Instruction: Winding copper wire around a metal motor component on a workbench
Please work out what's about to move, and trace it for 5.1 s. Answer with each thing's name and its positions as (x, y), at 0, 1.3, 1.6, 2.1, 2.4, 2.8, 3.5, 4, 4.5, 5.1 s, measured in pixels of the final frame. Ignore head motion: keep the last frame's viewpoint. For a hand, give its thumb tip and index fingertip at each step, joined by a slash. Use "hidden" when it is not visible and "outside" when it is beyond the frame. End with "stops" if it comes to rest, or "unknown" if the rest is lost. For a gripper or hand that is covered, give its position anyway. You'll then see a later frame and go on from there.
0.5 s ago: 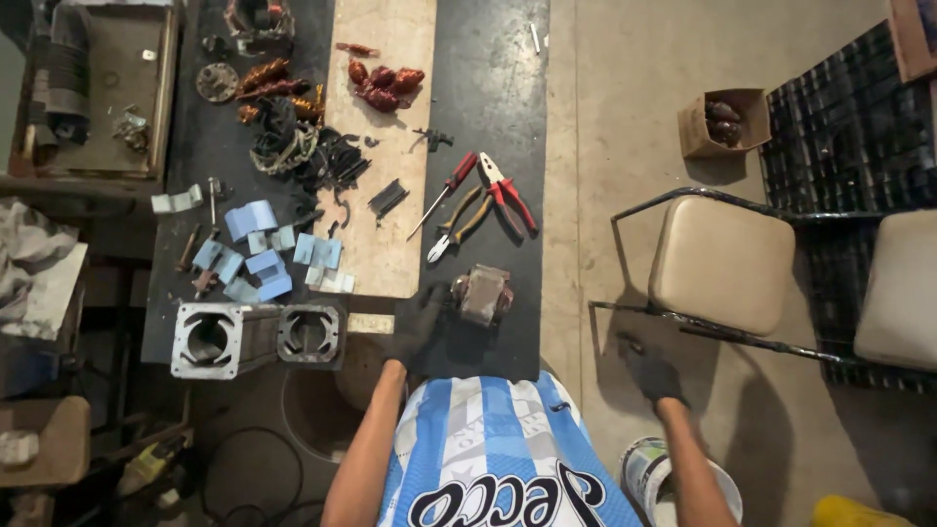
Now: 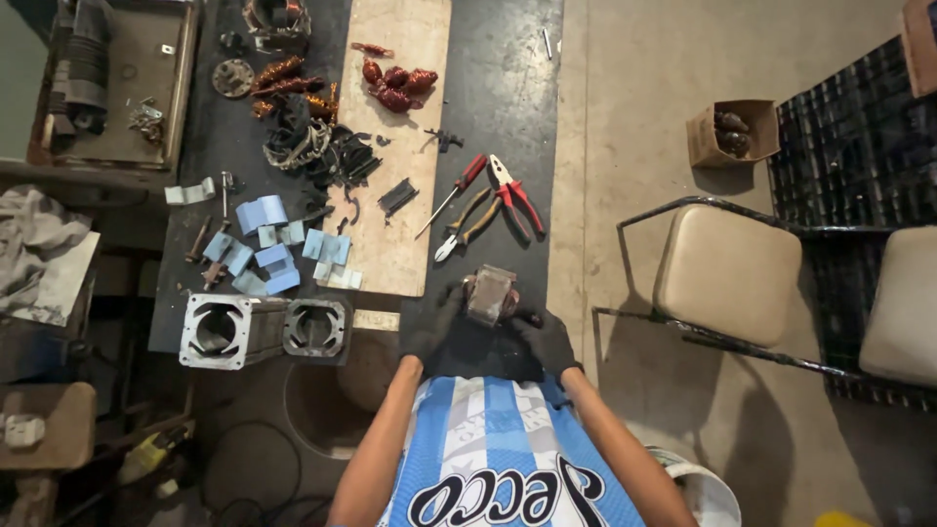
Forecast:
left hand: (471, 284)/(459, 284) (469, 274)/(466, 265) (467, 277)/(461, 280) (464, 285)/(460, 293) (457, 282)/(460, 292) (475, 296)/(473, 284) (477, 280)/(467, 287) (465, 291)/(465, 287) (465, 278)/(461, 278) (467, 277)/(461, 278)
right hand: (505, 319)/(514, 309) (510, 309)/(513, 303) (504, 306)/(509, 302) (504, 300)/(510, 292) (503, 303)/(508, 299) (537, 321)/(538, 312) (511, 306)/(519, 316) (510, 307)/(516, 313) (511, 289)/(520, 286) (509, 288)/(512, 294)

